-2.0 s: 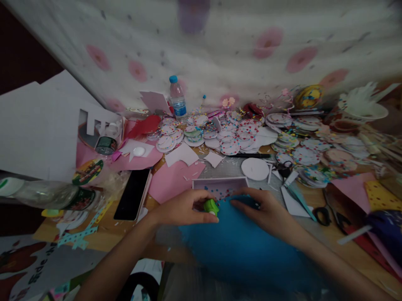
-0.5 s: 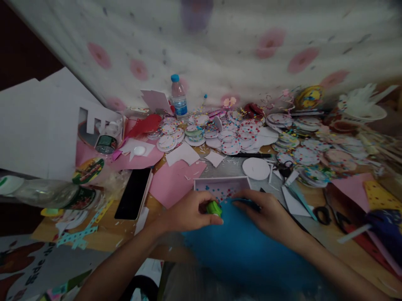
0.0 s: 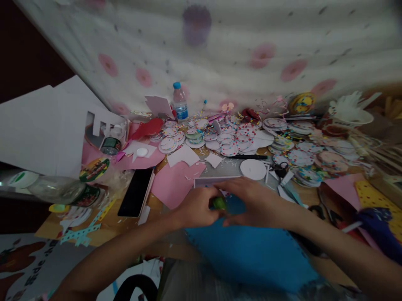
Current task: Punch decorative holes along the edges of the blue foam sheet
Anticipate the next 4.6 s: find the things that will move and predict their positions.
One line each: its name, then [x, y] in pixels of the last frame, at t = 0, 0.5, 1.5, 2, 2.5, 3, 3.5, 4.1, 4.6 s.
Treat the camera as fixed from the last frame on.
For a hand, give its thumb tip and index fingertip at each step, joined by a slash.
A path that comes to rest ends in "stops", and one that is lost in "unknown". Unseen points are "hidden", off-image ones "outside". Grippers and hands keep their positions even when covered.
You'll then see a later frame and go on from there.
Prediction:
blue foam sheet: [248, 249] [251, 246] [241, 239] [247, 244] [242, 236] [230, 231] [234, 237] [239, 230] [240, 231]
green hole punch: [218, 203] [218, 198] [189, 189] [190, 206] [192, 216] [205, 198] [227, 191] [226, 181] [225, 184]
left hand: [224, 213]/[223, 207] [221, 208]/[225, 201] [187, 188]/[196, 187] [191, 210]/[197, 203] [192, 234]/[202, 212] [214, 207]/[206, 192] [221, 211]/[217, 190] [218, 196]/[221, 193] [217, 195]/[222, 194]
right hand: [225, 218]/[216, 189] [223, 216]/[218, 191] [234, 196]/[232, 197] [260, 205]/[257, 203] [270, 207]/[270, 203] [248, 200]/[244, 189] [226, 198]/[223, 183] [227, 183]/[221, 179] [225, 188]/[221, 184]

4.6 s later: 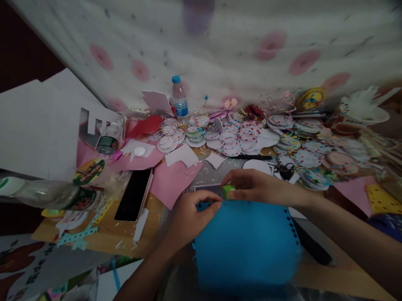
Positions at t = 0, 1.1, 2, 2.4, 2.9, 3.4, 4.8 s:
green hole punch: [229, 191] [230, 204] [228, 206] [230, 205] [231, 204] [230, 203] [236, 204]
left hand: [220, 203]/[224, 202] [219, 204]/[224, 202] [192, 190]/[194, 185] [148, 183]/[134, 174] [149, 183]/[128, 172] [154, 182]/[140, 173] [220, 210]/[218, 199]
right hand: [228, 196]/[223, 190] [236, 223]/[230, 212] [233, 226]/[234, 213] [234, 224]/[236, 212] [235, 223]/[237, 211] [234, 222]/[237, 210] [239, 222]/[239, 210]

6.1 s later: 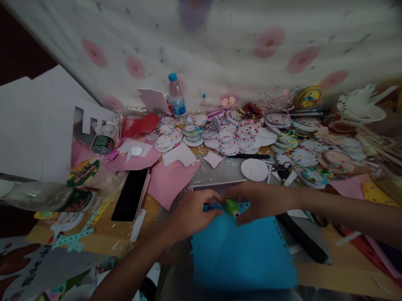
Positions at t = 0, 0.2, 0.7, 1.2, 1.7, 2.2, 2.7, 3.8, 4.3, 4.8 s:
blue foam sheet: [241, 247] [240, 247] [240, 245] [241, 247] [243, 247] [240, 250] [238, 249] [229, 266] [224, 232] [220, 230]
green hole punch: [232, 207] [232, 207] [232, 206] [232, 207] [231, 205] [228, 205] [225, 205] hidden [238, 171] [274, 178]
white rectangular confetti tray: [217, 188] [217, 188] [217, 188] [217, 188] [217, 188] [217, 188] [217, 188] [227, 202] [207, 170] [204, 164]
left hand: [221, 211]/[227, 202] [222, 211]/[227, 204] [220, 209]/[225, 204] [221, 209]/[226, 205] [222, 207]/[227, 205] [241, 234]/[230, 195] [233, 232]/[226, 195] [196, 232]/[200, 234] [189, 200]/[190, 201] [186, 197]/[186, 198]
right hand: [239, 223]/[228, 208] [238, 222]/[228, 209] [236, 223]/[230, 212] [237, 225]/[228, 210] [237, 224]/[233, 213] [232, 221]/[219, 208] unknown

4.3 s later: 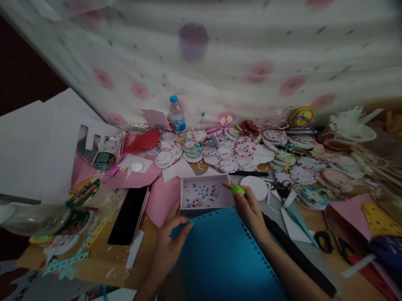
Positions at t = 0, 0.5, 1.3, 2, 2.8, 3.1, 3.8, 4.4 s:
blue foam sheet: [226, 259] [221, 257] outside [210, 266] [198, 277] [200, 272] stops
green hole punch: [238, 191] [274, 199] [279, 211] stops
white rectangular confetti tray: [207, 193] [201, 178] stops
black utility knife: [298, 255] [298, 255] [298, 255] [303, 247] [262, 249] [242, 237] [227, 222] [225, 217]
left hand: [189, 223]/[190, 224] [186, 221]/[187, 221] outside [231, 243]/[220, 212] [225, 264]/[223, 223] [229, 259]/[226, 217] [228, 252]/[219, 213] [227, 253]/[219, 214]
right hand: [238, 192]/[232, 187] [264, 200]/[270, 192] [232, 224]/[223, 213] [298, 248]/[293, 230] [262, 258]/[260, 227] [248, 250]/[241, 222] [236, 235]/[226, 210] [239, 241]/[226, 212]

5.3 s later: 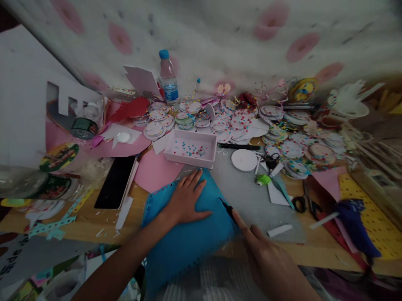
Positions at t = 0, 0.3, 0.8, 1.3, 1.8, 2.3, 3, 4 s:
black utility knife: [231, 213] [239, 225] [256, 251] [250, 216] [245, 185] [255, 200] stops
left hand: [211, 213]/[206, 181] [211, 213]/[206, 181] [212, 212]/[207, 182] [212, 212]/[207, 181] [205, 207]/[207, 198] [202, 206]/[205, 205] [203, 207]/[208, 198] [196, 187]/[193, 173]
right hand: [255, 243]/[236, 210] [270, 266]/[245, 225] [291, 296]/[262, 248] unknown

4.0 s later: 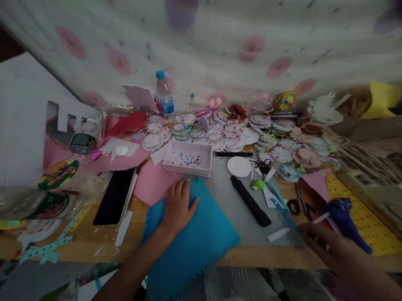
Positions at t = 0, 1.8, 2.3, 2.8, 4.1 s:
blue foam sheet: [188, 239] hidden hidden [165, 248] [222, 234]
green hole punch: [258, 185] [259, 185] [272, 178] [286, 270] [202, 181]

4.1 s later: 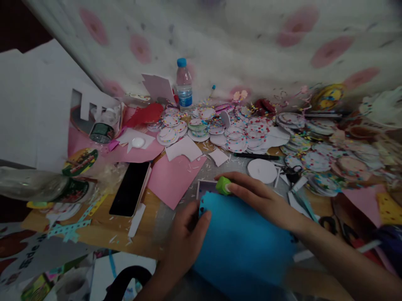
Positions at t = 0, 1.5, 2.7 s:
blue foam sheet: [242, 247] [243, 257] [247, 261]
green hole punch: [224, 186] [227, 198] [232, 207]
left hand: [210, 210]/[211, 216] [219, 209]/[215, 231] [222, 216]/[221, 234]
right hand: [227, 186]/[214, 179] [230, 204]/[214, 189] [235, 225]/[220, 206]

